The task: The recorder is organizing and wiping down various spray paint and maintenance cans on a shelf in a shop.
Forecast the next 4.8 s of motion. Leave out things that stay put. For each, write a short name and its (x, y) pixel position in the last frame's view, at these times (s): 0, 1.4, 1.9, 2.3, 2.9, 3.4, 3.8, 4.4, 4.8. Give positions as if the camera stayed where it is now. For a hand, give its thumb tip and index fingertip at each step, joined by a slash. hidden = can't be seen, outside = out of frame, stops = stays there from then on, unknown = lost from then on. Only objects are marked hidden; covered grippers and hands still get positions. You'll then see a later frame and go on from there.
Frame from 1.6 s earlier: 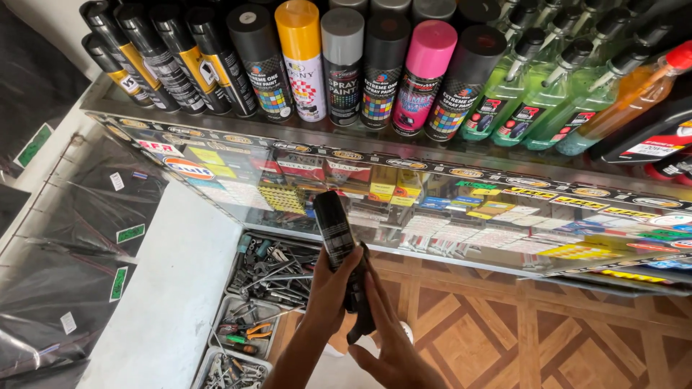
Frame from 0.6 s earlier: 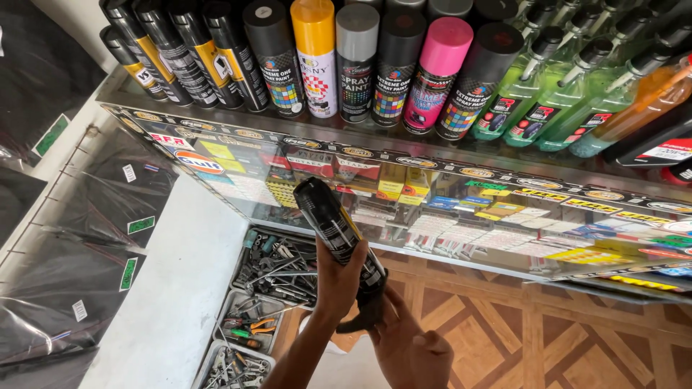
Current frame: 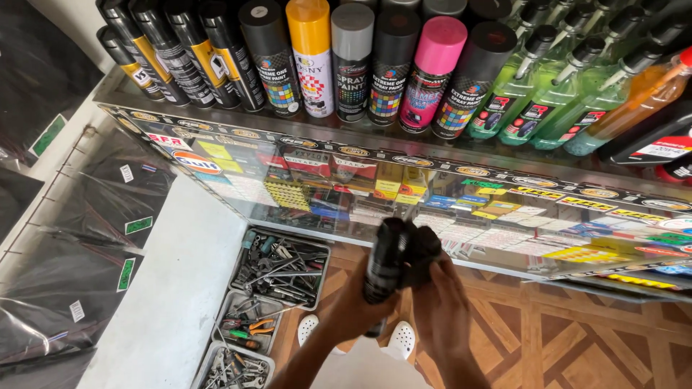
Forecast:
black and gold VS1 spray can: (384, 270) (378, 294) (386, 307) (398, 328) (342, 283) (282, 252) (215, 247) (214, 215) (238, 162)
dark wiping cloth: (419, 254) (404, 247) (403, 250) (429, 277) (364, 309) (344, 277) (295, 270) (276, 160) (250, 133)
left hand: (395, 300)/(388, 264) (386, 319)/(393, 297) (388, 332)/(407, 305) (400, 351)/(410, 313) (355, 298)/(340, 262) (307, 265)/(285, 232) (240, 261)/(225, 234) (222, 236)/(225, 201) (258, 201)/(254, 156)
right hand: (428, 269)/(418, 237) (392, 274)/(405, 238) (392, 312)/(385, 267) (402, 320)/(406, 266) (374, 346)/(374, 301) (341, 285)/(330, 277) (298, 280)/(284, 273) (279, 167)/(263, 142) (240, 163)/(205, 126)

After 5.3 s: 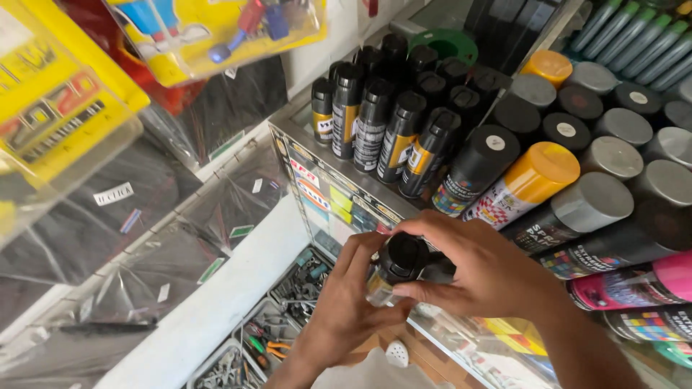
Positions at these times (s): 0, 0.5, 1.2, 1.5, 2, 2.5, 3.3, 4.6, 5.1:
black and gold VS1 spray can: (396, 266) (434, 152) outside (444, 7) (421, 32) (408, 57) (402, 64) hidden hidden
black and gold VS1 spray can: hidden hidden hidden hidden hidden hidden hidden (457, 25) (420, 168)
dark wiping cloth: (438, 267) (547, 176) hidden hidden hidden hidden hidden hidden hidden
left hand: (403, 306)/(392, 240) (432, 196)/(419, 88) (456, 27)/outside (445, 40)/outside (401, 63)/(401, 0) (367, 86)/(382, 28) (367, 91)/(380, 39) (427, 232)/(383, 183) (410, 231)/(399, 167)
right hand: (402, 298)/(396, 235) (464, 192)/(464, 85) outside outside (443, 25)/outside (420, 73)/(402, 33) (413, 86)/(400, 55) (489, 27)/outside unknown

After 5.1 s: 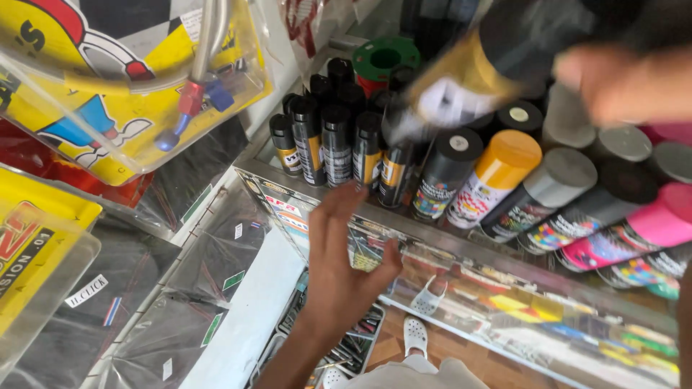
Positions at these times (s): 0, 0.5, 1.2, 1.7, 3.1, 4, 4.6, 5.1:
black and gold VS1 spray can: (390, 178) (394, 326) outside outside outside outside outside outside
dark wiping cloth: hidden (478, 287) outside outside outside outside outside outside
left hand: (397, 249)/(368, 191) (393, 365)/(405, 325) outside outside outside outside outside outside

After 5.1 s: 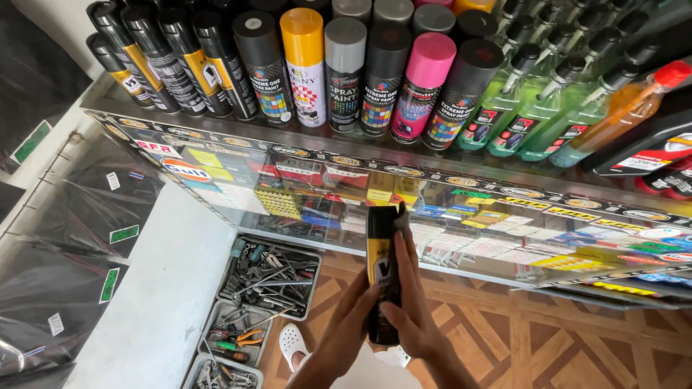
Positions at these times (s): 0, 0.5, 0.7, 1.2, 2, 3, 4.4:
black and gold VS1 spray can: (382, 272) (378, 259) (356, 237) (358, 235) (383, 258) (372, 252) (367, 268)
dark wiping cloth: (401, 221) (400, 215) (374, 281) (373, 291) (408, 217) (390, 248) (383, 247)
left hand: (371, 288)/(382, 263) (367, 276)/(375, 251) (362, 271)/(366, 243) (359, 264)/(366, 240) (374, 280)/(378, 250) (361, 270)/(364, 241) (364, 283)/(372, 258)
right hand: (381, 311)/(390, 243) (378, 307)/(392, 237) (362, 330)/(373, 257) (360, 337)/(370, 267) (384, 303)/(400, 237) (363, 328)/(381, 262) (366, 328)/(375, 261)

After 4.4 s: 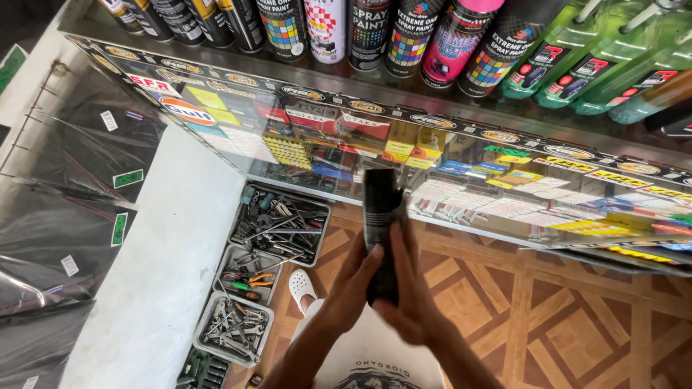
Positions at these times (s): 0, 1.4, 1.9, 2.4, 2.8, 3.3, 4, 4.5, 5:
black and gold VS1 spray can: (381, 234) (350, 213) (340, 205) (338, 206) (372, 234) (391, 261) (388, 264) (376, 260) (376, 269)
dark wiping cloth: (402, 214) (383, 268) (389, 283) (386, 288) (408, 237) (395, 187) (406, 192) (395, 205) (403, 196)
left hand: (376, 251)/(387, 222) (369, 229)/(363, 214) (363, 223)/(351, 203) (358, 222)/(350, 205) (381, 253)/(372, 227) (398, 272)/(394, 264) (386, 271)/(379, 263) (380, 270)/(374, 258) (367, 258)/(394, 259)
right hand: (376, 301)/(391, 229) (380, 300)/(371, 238) (416, 294)/(386, 273) (417, 294)/(379, 269) (411, 271)/(408, 223) (438, 244)/(407, 191) (399, 252)/(402, 208) (382, 281)/(395, 222) (386, 262)/(414, 184)

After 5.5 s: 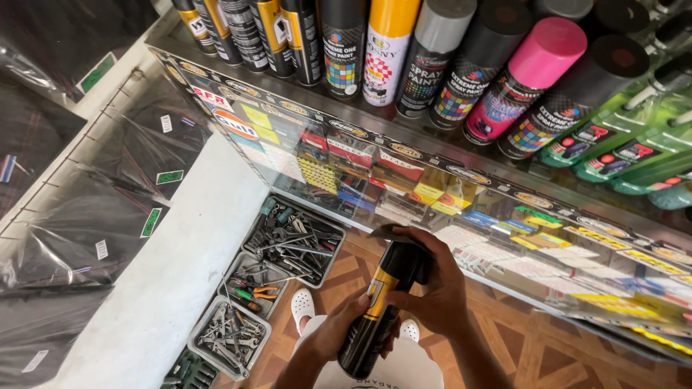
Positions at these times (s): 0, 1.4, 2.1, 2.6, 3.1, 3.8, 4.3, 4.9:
black and gold VS1 spray can: (378, 306) (316, 242) outside outside outside outside outside outside
dark wiping cloth: (402, 238) (369, 226) outside hidden hidden hidden hidden hidden
left hand: (367, 295)/(394, 299) (318, 275)/(307, 239) outside outside outside outside outside outside
right hand: (388, 297)/(410, 232) (350, 247)/(337, 195) outside unknown

